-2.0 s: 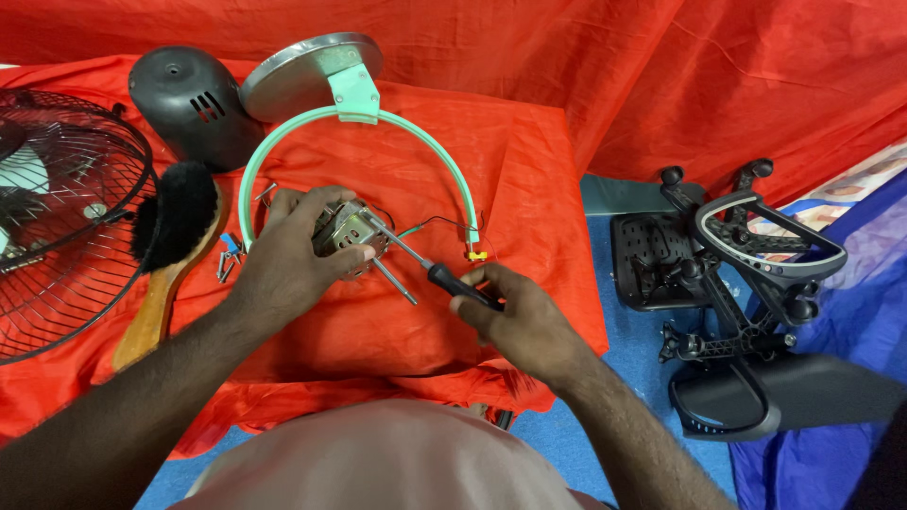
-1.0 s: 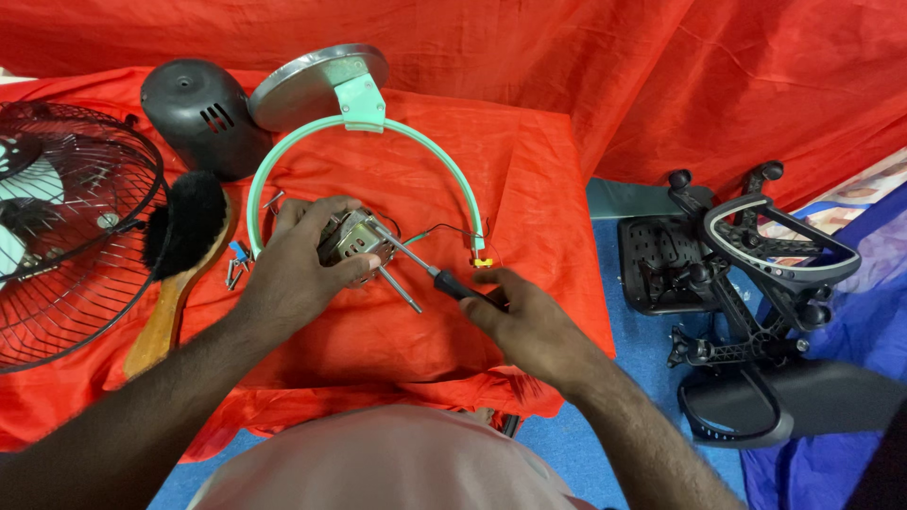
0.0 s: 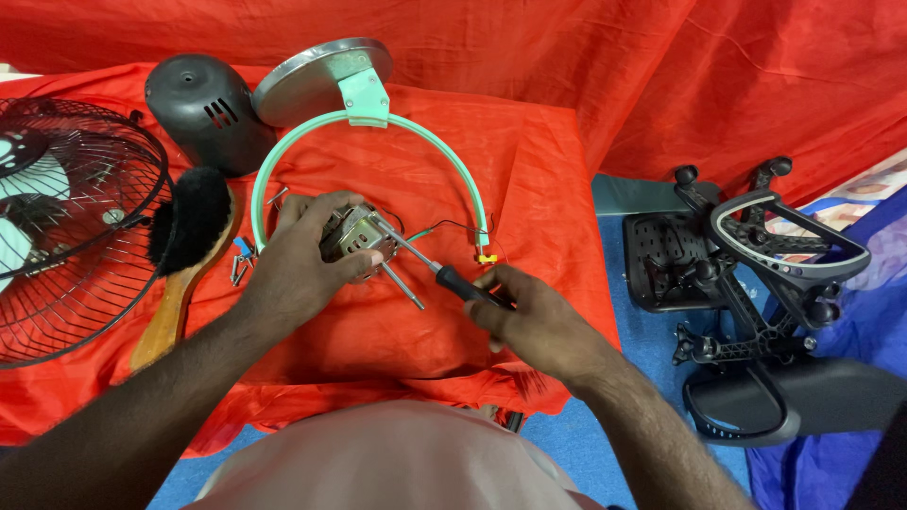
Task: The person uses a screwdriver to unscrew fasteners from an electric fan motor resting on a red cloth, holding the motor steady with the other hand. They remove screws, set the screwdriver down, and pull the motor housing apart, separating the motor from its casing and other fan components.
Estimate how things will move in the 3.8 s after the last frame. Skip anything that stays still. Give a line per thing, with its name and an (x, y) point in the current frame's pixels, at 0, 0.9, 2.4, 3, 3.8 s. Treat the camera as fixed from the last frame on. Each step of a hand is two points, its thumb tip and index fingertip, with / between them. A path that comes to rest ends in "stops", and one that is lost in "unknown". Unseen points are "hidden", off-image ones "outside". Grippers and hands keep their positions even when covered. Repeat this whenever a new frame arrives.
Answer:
right hand: (472, 310)/(478, 312) (475, 305)/(483, 292) (473, 297)/(476, 314) (467, 305)/(479, 295) (466, 314)/(475, 298)

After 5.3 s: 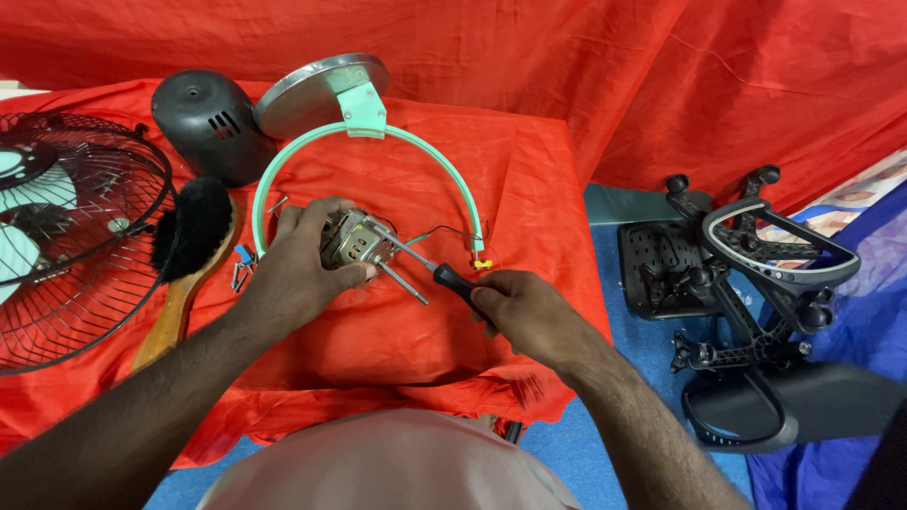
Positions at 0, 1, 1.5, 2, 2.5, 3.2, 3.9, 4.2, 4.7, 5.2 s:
right hand: (473, 295)/(470, 311) (477, 308)/(483, 284) (476, 296)/(487, 285) (477, 289)/(478, 286) (479, 291)/(480, 292) (474, 296)/(482, 278) (469, 300)/(486, 283) (474, 289)/(481, 298) (474, 294)/(485, 283) (476, 294)/(486, 276)

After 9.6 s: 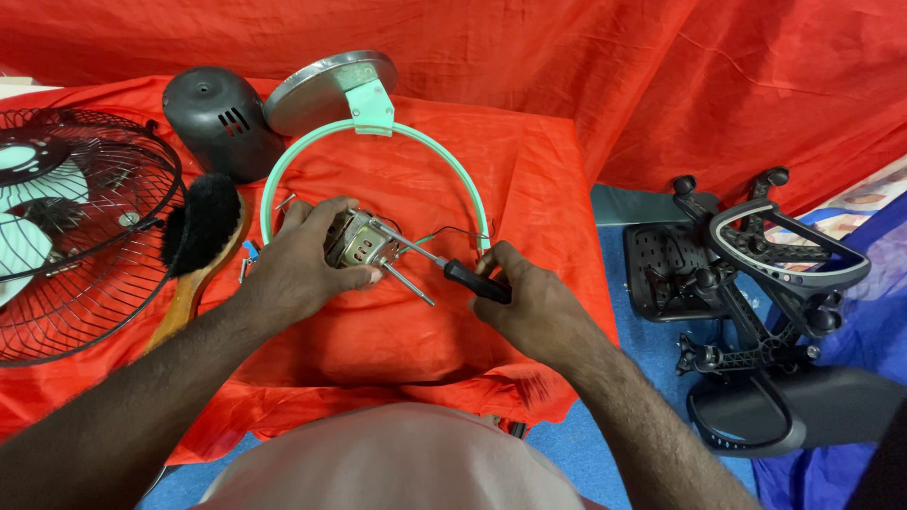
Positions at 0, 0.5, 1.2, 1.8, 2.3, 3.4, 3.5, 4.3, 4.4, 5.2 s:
black-handled screwdriver: (449, 266) (449, 265) (451, 267) (450, 265) (451, 268) (489, 254) (450, 226) (403, 202) (410, 205) (329, 185)
long silver screw: (380, 225) (380, 225) (380, 228) (380, 227) (381, 227) (383, 232) (383, 232) hidden hidden (328, 210)
left hand: (376, 282)/(348, 203) (376, 283)/(346, 202) (376, 282)/(346, 204) (376, 283)/(347, 203) (375, 284)/(346, 204) (376, 284)/(355, 211) (377, 285)/(356, 209) (360, 213)/(370, 213) (359, 209)/(366, 215) (291, 225)/(291, 230)
right hand: (476, 305)/(492, 283) (476, 297)/(482, 270) (477, 291)/(487, 286) (476, 303)/(488, 274) (473, 302)/(490, 282) (457, 265)/(482, 295) (419, 245)/(427, 252) (392, 229)/(403, 230) (399, 235)/(411, 234) (346, 217)/(354, 208)

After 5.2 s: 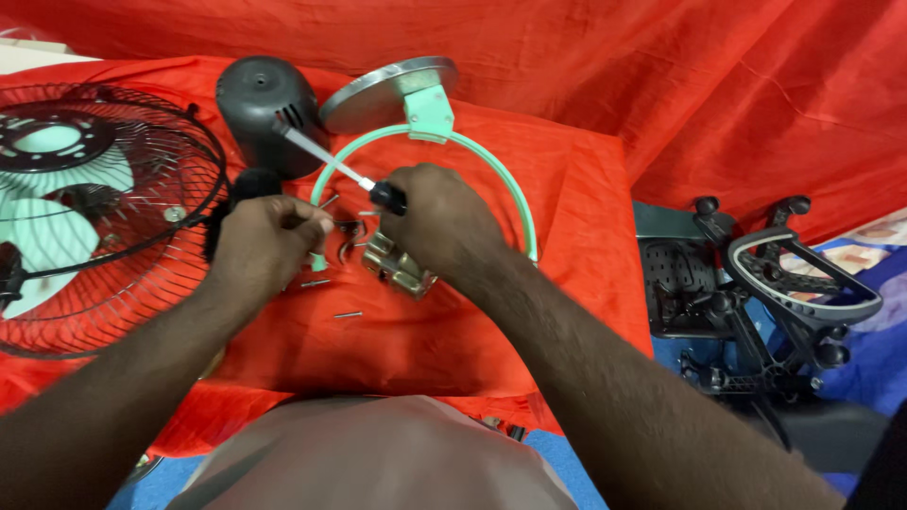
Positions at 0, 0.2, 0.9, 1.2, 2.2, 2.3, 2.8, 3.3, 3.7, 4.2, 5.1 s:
black-handled screwdriver: (374, 188) (343, 203) (499, 265) (486, 267) (506, 287) (500, 284) (491, 280) (491, 275) (491, 271) (491, 265) (576, 276)
metal fan motor: (401, 261) (401, 261) (404, 246) (406, 242) (399, 198) (407, 204) (426, 228) (432, 244) (429, 255) stops
long silver screw: (370, 214) (345, 228) hidden hidden hidden hidden hidden hidden (362, 241) (362, 241) hidden
left hand: (325, 223)/(324, 227) (327, 234)/(330, 234) (420, 284)/(369, 210) (422, 271)/(379, 222) (352, 166)/(396, 184) (363, 173)/(405, 183) (391, 203)/(417, 197) (408, 228)/(425, 229) (413, 240)/(427, 247) (412, 245)/(409, 272) (413, 274)/(414, 223)
right hand: (389, 223)/(397, 214) (366, 230)/(370, 223) (497, 289)/(505, 269) (495, 289)/(506, 258) (505, 311)/(527, 289) (501, 308)/(520, 286) (494, 307)/(513, 280) (476, 257)/(492, 216) (435, 286)/(461, 226) (459, 290)/(478, 258) (594, 252)/(635, 231)

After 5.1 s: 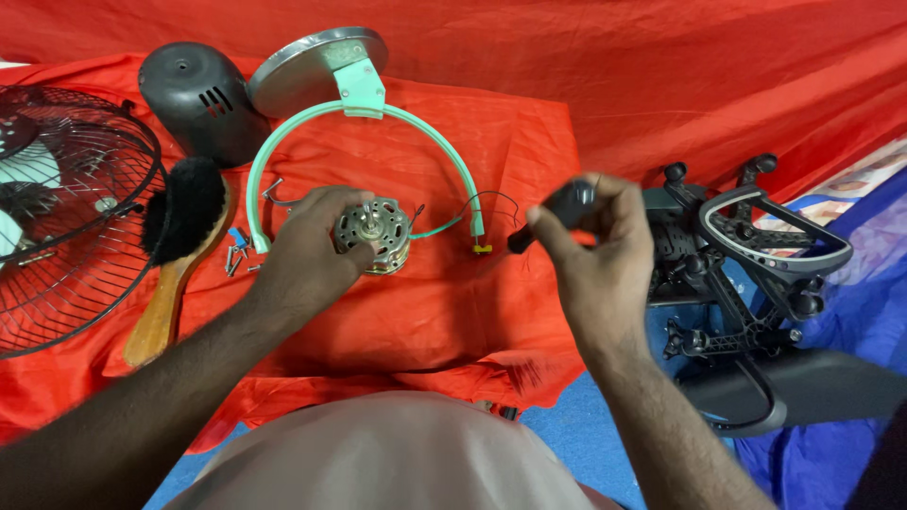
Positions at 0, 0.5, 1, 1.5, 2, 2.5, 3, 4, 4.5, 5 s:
black-handled screwdriver: (522, 238) (422, 168) (405, 166) (403, 155) (396, 159) (402, 162) (411, 160) (495, 205) (499, 192) (447, 215)
left hand: (368, 254)/(364, 203) (389, 254)/(390, 209) (389, 253)/(390, 210) (393, 254)/(375, 195) (392, 256)/(377, 198) (394, 254)/(379, 195) (387, 256)/(389, 206) (394, 256)/(388, 207) (391, 253)/(383, 206) (375, 235)/(379, 221)
right hand: (534, 211)/(571, 187) (435, 132)/(474, 39) (389, 140)/(418, 56) (390, 105)/(391, 29) (373, 92)/(361, 50) (363, 108)/(394, 59) (412, 105)/(421, 63) (563, 175)/(575, 193) (517, 248)/(504, 247) (398, 241)/(421, 258)

